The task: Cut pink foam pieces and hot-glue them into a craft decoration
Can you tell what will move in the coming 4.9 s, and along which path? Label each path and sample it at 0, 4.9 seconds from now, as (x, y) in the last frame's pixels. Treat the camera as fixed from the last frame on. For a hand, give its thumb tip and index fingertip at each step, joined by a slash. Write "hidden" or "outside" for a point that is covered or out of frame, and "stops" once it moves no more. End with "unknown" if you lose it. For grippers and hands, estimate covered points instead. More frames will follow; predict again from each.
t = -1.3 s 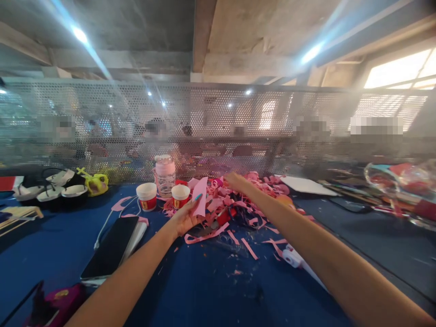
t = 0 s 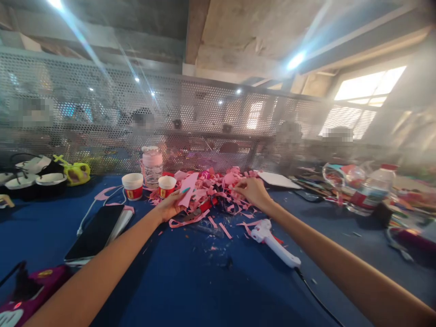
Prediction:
pink foam strip with notched end: (189, 188) (209, 225)
left hand: (186, 193)/(188, 189) (211, 204)/(204, 198)
right hand: (233, 186)/(236, 189) (229, 210)/(231, 216)

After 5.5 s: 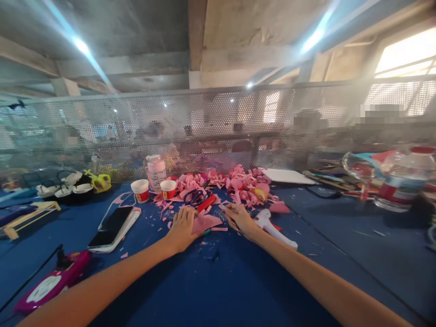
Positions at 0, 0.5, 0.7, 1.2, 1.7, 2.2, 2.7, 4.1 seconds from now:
pink foam strip with notched end: (205, 223) (203, 221) (205, 223) (200, 221) (200, 218) (202, 230) (200, 237) (200, 249)
thin wooden stick: (222, 207) (227, 207) (229, 206) (223, 213) (222, 210) (220, 212) (218, 217) (209, 218)
left hand: (204, 231)/(198, 215) (201, 227)/(196, 214) (204, 224)/(198, 217) (202, 221)/(200, 213) (204, 226)/(205, 217) (203, 229)/(205, 220) (201, 225)/(204, 211) (197, 215)/(203, 219)
right hand: (223, 207)/(224, 212) (225, 206)/(226, 215) (226, 206)/(230, 218) (221, 214)/(222, 225) (221, 214)/(218, 222) (220, 217)/(219, 213) (217, 220)/(218, 228) (211, 224)/(215, 236)

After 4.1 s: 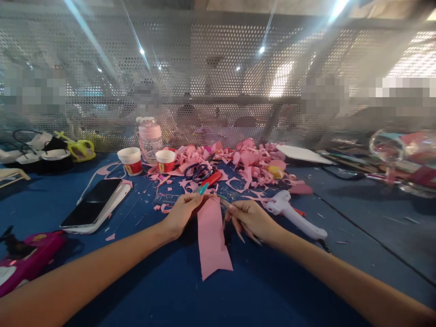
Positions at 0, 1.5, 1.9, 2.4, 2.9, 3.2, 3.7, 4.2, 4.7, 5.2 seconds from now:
pink foam strip with notched end: (213, 238) (228, 251) (228, 248) (230, 246) (226, 255) (220, 264) (222, 256) (221, 262) (229, 257) (229, 264)
left hand: (208, 194)/(214, 199) (218, 214)/(216, 205) (216, 207)/(213, 203) (212, 199)/(210, 204) (218, 205)/(214, 200) (218, 209)/(214, 203) (219, 203)/(216, 203) (214, 230)/(211, 173) (222, 225)/(209, 175) (223, 227)/(212, 182)
right hand: (224, 205)/(228, 219) (227, 206)/(230, 216) (225, 207)/(227, 219) (231, 207)/(230, 218) (230, 212)/(225, 217) (228, 214)/(223, 217) (229, 208)/(227, 214) (231, 202)/(232, 211) (222, 208)/(230, 216) (221, 211)/(229, 220)

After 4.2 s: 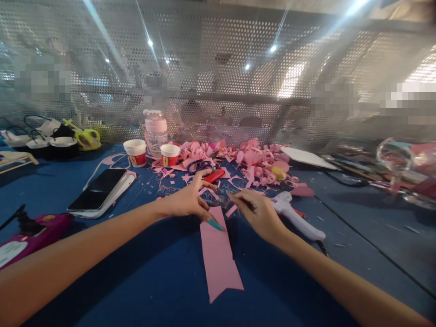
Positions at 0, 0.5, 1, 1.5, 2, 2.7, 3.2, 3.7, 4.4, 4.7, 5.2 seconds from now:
pink foam strip with notched end: (219, 253) (227, 250) (227, 256) (214, 215) (210, 222) (213, 225) (211, 225) (207, 230) (210, 259) (214, 265) (216, 255)
left hand: (215, 223)/(215, 169) (223, 219)/(213, 170) (223, 221)/(215, 178) (222, 203)/(215, 202) (220, 212)/(222, 206) (220, 214)/(221, 207) (216, 202)/(219, 208) (223, 218)/(226, 212) (212, 224)/(213, 224) (215, 234)/(215, 231) (217, 227)/(216, 227)
right hand: (233, 198)/(233, 207) (224, 204)/(231, 212) (222, 206)/(230, 215) (236, 191)/(246, 204) (233, 203)/(234, 213) (231, 204)/(232, 212) (231, 204)/(233, 214) (228, 207)/(231, 218) (225, 216)/(228, 228) (224, 219)/(225, 227) (223, 211)/(227, 219)

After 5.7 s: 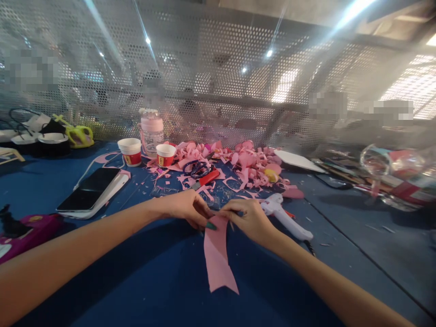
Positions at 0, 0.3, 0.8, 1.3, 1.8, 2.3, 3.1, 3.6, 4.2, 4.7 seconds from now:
pink foam strip with notched end: (217, 253) (217, 243) (206, 212) (207, 211) (206, 212) (208, 208) (213, 208) (213, 213) (210, 231) (215, 241)
left hand: (213, 230)/(216, 222) (218, 226)/(216, 206) (213, 210)/(207, 194) (211, 212)/(207, 183) (209, 212)/(211, 192) (212, 202)/(215, 195) (215, 194)/(217, 194) (218, 197)/(215, 205) (221, 212)/(213, 213) (223, 222)/(221, 219)
right hand: (221, 210)/(218, 217) (223, 203)/(222, 210) (228, 194)/(228, 203) (226, 198)/(222, 201) (225, 199)/(225, 206) (229, 196)/(227, 198) (233, 193)/(233, 199) (233, 193)/(234, 201) (225, 201)/(229, 209) (223, 202)/(229, 212)

